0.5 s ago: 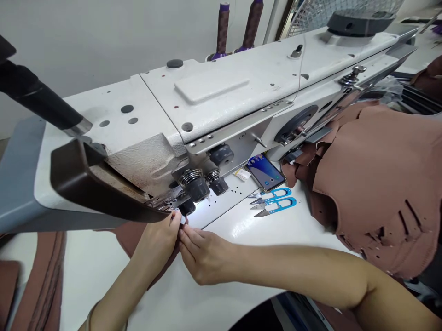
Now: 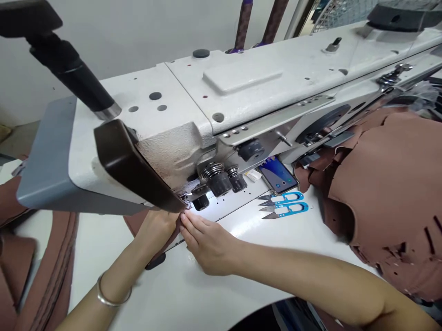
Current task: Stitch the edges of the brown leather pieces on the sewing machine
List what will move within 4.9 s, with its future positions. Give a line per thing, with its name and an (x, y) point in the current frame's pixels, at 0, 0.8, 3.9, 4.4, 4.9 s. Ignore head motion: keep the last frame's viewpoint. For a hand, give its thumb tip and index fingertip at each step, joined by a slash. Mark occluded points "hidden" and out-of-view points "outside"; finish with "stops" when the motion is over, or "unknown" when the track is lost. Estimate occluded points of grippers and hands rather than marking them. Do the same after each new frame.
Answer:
brown leather panel with grey-backed strip attached: (148, 228) (112, 199) hidden hidden hidden
long curved brown leather strip: hidden hidden outside (37, 318) (150, 279)
left hand: (175, 213)/(182, 213) (172, 202)/(177, 204) unknown
right hand: (188, 246)/(179, 226) (187, 246)/(179, 226) (197, 244)/(182, 234) (201, 242)/(180, 237) (152, 264)/(134, 264)

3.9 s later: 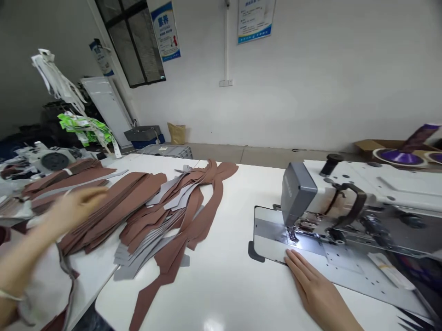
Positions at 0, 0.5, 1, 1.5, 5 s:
long curved brown leather strip: (176, 250) (191, 226) (245, 263) (223, 277) (252, 288)
right hand: (296, 274)/(283, 255) (301, 275)/(284, 255) (258, 253)/(246, 242) (265, 254)/(249, 242) (273, 277)/(268, 261)

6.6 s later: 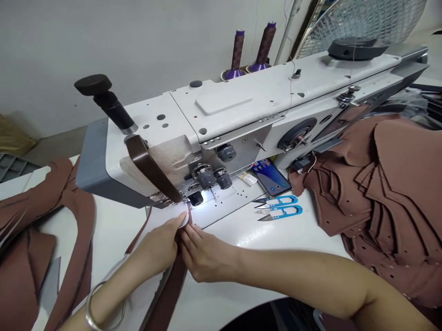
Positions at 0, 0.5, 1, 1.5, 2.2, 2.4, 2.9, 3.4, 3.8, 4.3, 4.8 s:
long curved brown leather strip: (173, 287) (173, 284) (172, 284) (172, 295) (174, 293) (175, 295) (178, 290) (182, 288) (183, 285) (185, 287) (196, 294)
large brown leather panel with grey backing: (138, 276) (146, 279) (145, 282) (144, 292) (147, 292) (151, 292) (152, 289) (154, 286) (154, 287) (158, 284) (159, 285)
left hand: (168, 239)/(184, 213) (171, 234)/(185, 207) (174, 234)/(186, 207) (179, 235)/(190, 217) (180, 234)/(191, 218) (179, 235)/(191, 220) (179, 232)/(191, 220) (175, 231)/(191, 214) (176, 229)/(190, 211) (178, 227)/(191, 215) (180, 225)/(193, 215)
right hand: (185, 254)/(181, 243) (184, 249)/(181, 238) (185, 249)/(181, 238) (188, 254)/(184, 245) (184, 257)/(182, 246) (184, 263)/(180, 251) (184, 251)/(184, 244) (185, 249)/(184, 241) (186, 243)/(185, 235) (188, 242)/(186, 235) (189, 247)/(185, 237)

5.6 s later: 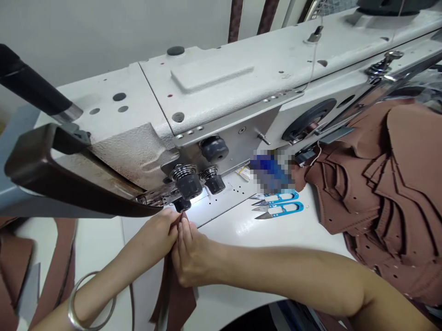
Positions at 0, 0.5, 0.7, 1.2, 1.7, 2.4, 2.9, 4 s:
long curved brown leather strip: (178, 294) (173, 288) (169, 286) (171, 286) (182, 275) (186, 273) (186, 269) (172, 264)
large brown leather panel with grey backing: (144, 285) (145, 277) (143, 261) (133, 245) (132, 241) (135, 242) (136, 242) (138, 233)
left hand: (173, 222)/(181, 227) (171, 230)/(183, 227) (169, 244)/(185, 215) (164, 224)/(178, 208) (169, 224)/(179, 213) (171, 223)/(181, 219) (174, 218)/(183, 214) (168, 222)/(179, 216)
right hand: (177, 254)/(173, 239) (176, 255)/(173, 242) (174, 258)/(174, 246) (178, 248)/(177, 236) (185, 236)/(186, 231) (183, 234)/(181, 225) (180, 238)/(175, 226) (178, 252)/(173, 236)

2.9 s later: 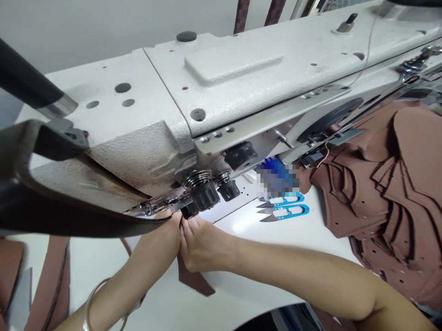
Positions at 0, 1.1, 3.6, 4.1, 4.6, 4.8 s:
long curved brown leather strip: (190, 274) (175, 269) (176, 215) (164, 221) (152, 226) (146, 228)
large brown leather panel with grey backing: (137, 246) (138, 237) hidden hidden hidden outside
right hand: (183, 242)/(178, 229) (182, 257)/(176, 239) (178, 241)/(177, 227) (178, 253)/(184, 250) (170, 292)/(153, 279) (157, 291)/(133, 290)

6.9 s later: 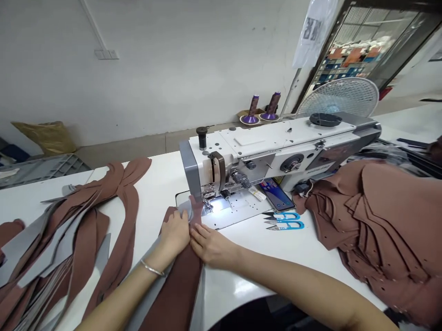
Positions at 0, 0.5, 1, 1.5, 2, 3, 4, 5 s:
long curved brown leather strip: (197, 210) (201, 219) (207, 217) (214, 228) (216, 235) hidden hidden hidden
large brown leather panel with grey backing: (178, 290) (194, 279) (201, 282) (208, 274) (205, 277) (212, 275) (215, 274) (216, 276)
narrow grey-backed leather strip: (153, 271) (162, 256) (167, 255) (170, 252) (166, 256) (174, 247) (176, 247) (181, 244)
left hand: (183, 227)/(186, 213) (170, 223)/(174, 203) (195, 227)/(201, 214) (200, 224)/(205, 211) (200, 226)/(206, 211) (201, 225)/(207, 211) (206, 221)/(208, 211) (207, 225)/(208, 215)
right hand: (196, 251)/(190, 239) (211, 260)/(206, 251) (208, 239)/(204, 234) (219, 225)/(214, 225) (215, 207)/(216, 208) (217, 235)/(213, 230) stops

